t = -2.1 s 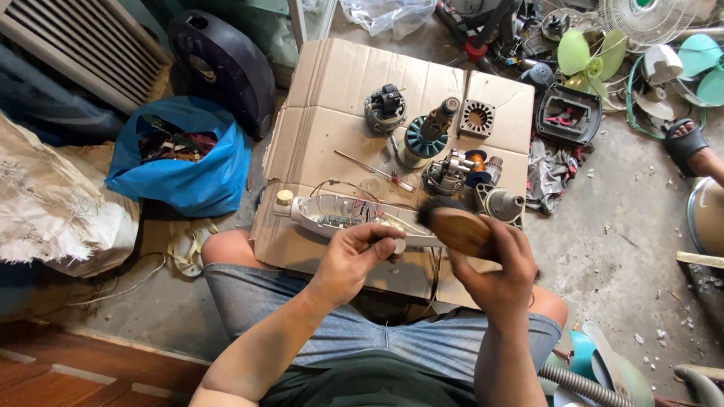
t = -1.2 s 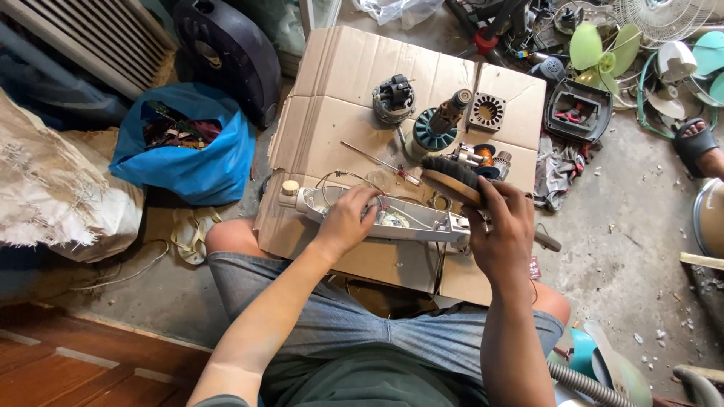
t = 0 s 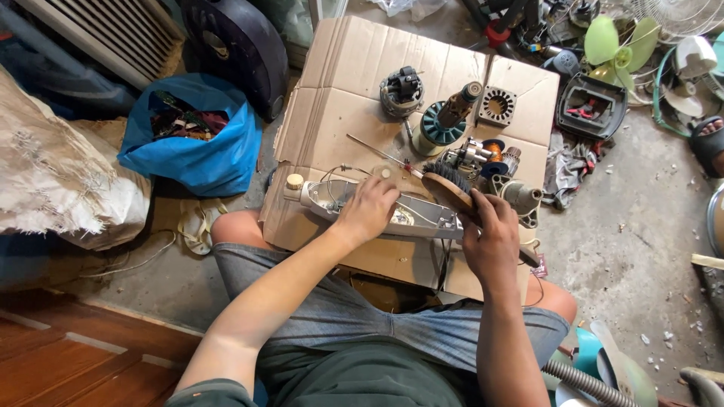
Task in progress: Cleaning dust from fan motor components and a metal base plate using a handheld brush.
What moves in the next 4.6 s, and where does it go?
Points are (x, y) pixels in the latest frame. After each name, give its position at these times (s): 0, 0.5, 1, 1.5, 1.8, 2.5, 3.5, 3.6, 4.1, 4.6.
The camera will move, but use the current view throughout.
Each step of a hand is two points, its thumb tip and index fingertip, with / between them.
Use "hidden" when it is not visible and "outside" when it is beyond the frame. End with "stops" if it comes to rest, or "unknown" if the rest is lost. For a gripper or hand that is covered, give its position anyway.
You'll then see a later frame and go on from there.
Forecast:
wooden brush with black bristles: (449, 189) (441, 194) (437, 193) (434, 192) (432, 193) (431, 193) (427, 201) stops
left hand: (395, 201)/(395, 197) (388, 221)/(393, 212) (388, 224)/(391, 217) (380, 220)/(391, 213) (387, 227)/(397, 217) (385, 229)/(389, 212) stops
right hand: (457, 217)/(472, 190) (451, 220)/(462, 192) (453, 210)/(456, 192) (451, 208)/(454, 192) (450, 209)/(453, 192) stops

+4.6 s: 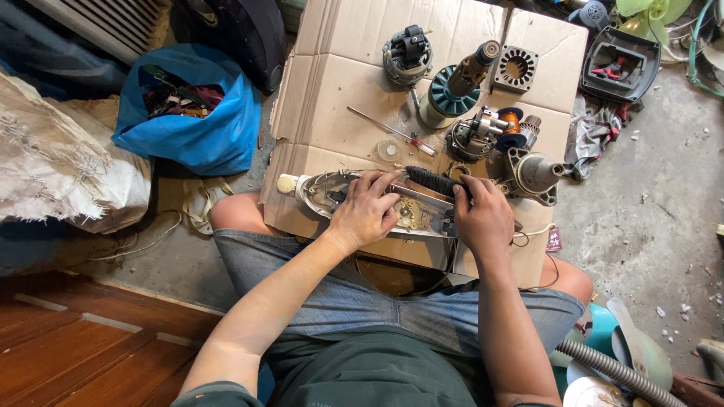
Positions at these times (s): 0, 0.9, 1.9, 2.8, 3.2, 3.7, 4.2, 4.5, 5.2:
right hand: (456, 189)/(462, 178) (440, 207)/(435, 199) (418, 219)/(415, 210) (421, 223)/(417, 211) (421, 224)/(420, 225) (421, 221)/(420, 222) stops

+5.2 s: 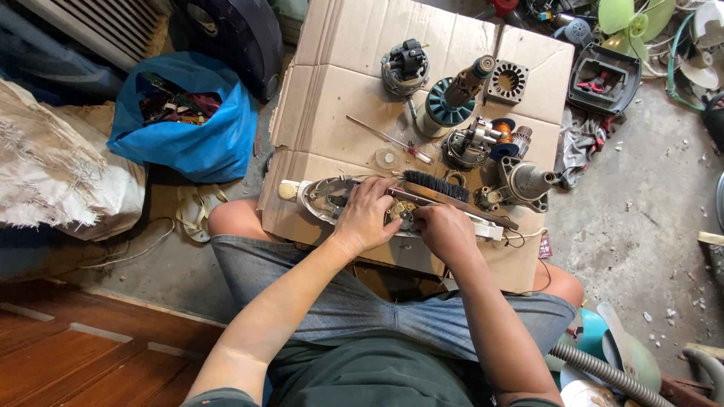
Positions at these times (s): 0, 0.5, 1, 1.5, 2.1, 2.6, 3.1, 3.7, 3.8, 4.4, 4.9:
small white plastic part: hidden hidden hidden hidden hidden hidden hidden (401, 211) (402, 209) (396, 225) (386, 225)
left hand: (399, 223)/(389, 207) (397, 219)/(388, 206) (397, 217)/(392, 204) (395, 222)/(390, 205) (398, 220)/(392, 204) (399, 212)/(393, 205) (398, 210)/(395, 203) (397, 207)/(406, 204) (399, 206)/(407, 203) (399, 231)/(400, 216) (384, 225)/(386, 216)
right hand: (421, 225)/(418, 224) (422, 226)/(418, 223) (419, 226)/(419, 223) (417, 226)/(419, 220) (417, 225)/(422, 220) (415, 226)/(421, 222) (416, 226)/(421, 219) (416, 222)/(416, 214) (418, 223)/(417, 212) (429, 182)/(433, 174) (427, 185)/(425, 180)

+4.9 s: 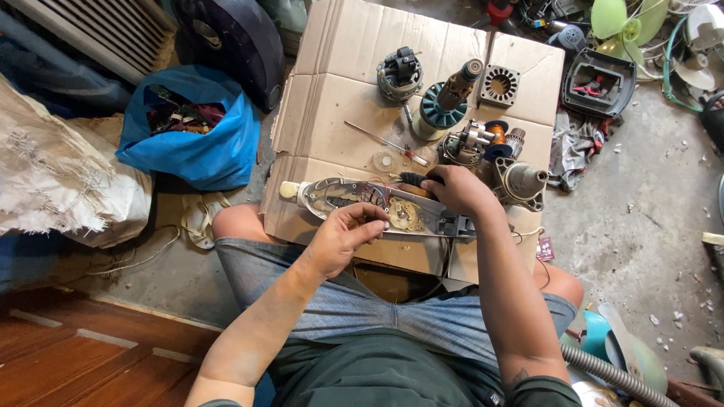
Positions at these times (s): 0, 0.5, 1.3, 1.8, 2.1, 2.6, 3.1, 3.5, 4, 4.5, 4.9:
small white plastic part: (386, 224) (400, 239) (396, 227) (414, 241) (406, 232) (423, 236) (421, 239) (420, 242) (425, 238) (419, 229) (416, 227)
thin screwdriver with red and clear handle: (387, 142) (384, 141) (444, 208) (411, 230) (409, 237) (410, 226) (441, 230) (444, 222) (449, 211) (406, 219) (432, 221)
left hand: (385, 224)/(386, 215) (401, 241)/(401, 230) (393, 229)/(391, 224) (408, 251)/(408, 232) (394, 237)/(399, 225) (414, 241)/(418, 233) (413, 242)/(418, 234) (416, 234)/(420, 228) (426, 247)/(426, 230) (421, 230)/(420, 225) (418, 228)/(417, 224)
right hand: (427, 187)/(425, 182) (416, 155)/(419, 149) (457, 224)/(445, 211) (442, 265)/(432, 258) (438, 269)/(431, 261) (434, 250)/(430, 251) (438, 250)/(433, 240) (430, 242)/(424, 237) (432, 232)/(427, 238) (427, 232)/(422, 231) (443, 229)/(439, 231)

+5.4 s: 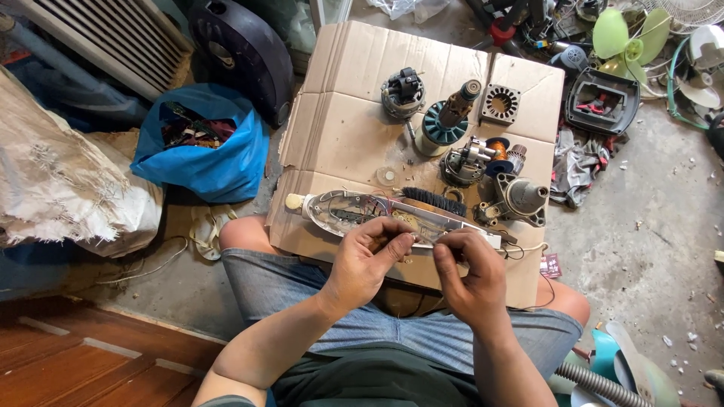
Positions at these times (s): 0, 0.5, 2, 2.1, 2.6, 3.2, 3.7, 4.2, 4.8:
wooden brush with black bristles: (434, 202) (434, 202) (419, 196) (419, 196) (423, 199) (424, 198) (426, 182) (483, 206) (453, 218)
small white plastic part: (415, 236) (417, 235) (391, 237) (392, 236) (391, 236) (392, 238) (398, 231) (407, 226) (407, 233)
thin screwdriver with red and clear handle: (425, 237) (425, 231) (415, 160) stops
left hand: (416, 237)/(418, 233) (416, 235)/(421, 230) (390, 242)/(387, 232) (391, 239)/(390, 229) (388, 238)/(388, 227) (390, 239)/(391, 225) (393, 234)/(396, 221) (404, 224)/(406, 218) (407, 231)/(410, 234)
right hand: (437, 244)/(433, 248) (439, 241)/(433, 243) (429, 200)/(434, 199) (429, 201)/(433, 197) (432, 206)/(432, 201) (431, 216)/(431, 196) (438, 200)/(433, 177) (497, 228)/(511, 192) (445, 250)/(466, 190)

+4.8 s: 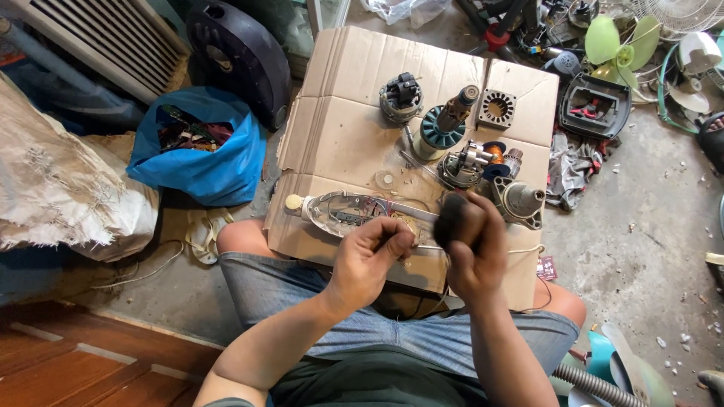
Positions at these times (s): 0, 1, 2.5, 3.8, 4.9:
wooden brush with black bristles: (458, 222) (446, 236) (413, 184) (427, 177) (423, 208)
small white plastic part: (412, 236) (404, 238) (387, 218) hidden hidden
left hand: (412, 234)/(415, 238) (399, 231)/(403, 234) (389, 223)/(387, 216) (396, 160)/(398, 161) (381, 212)/(381, 204)
right hand: (449, 254)/(470, 194) (433, 259)/(460, 212) (422, 202)/(419, 183) (436, 194)/(441, 180) (399, 246)/(407, 240)

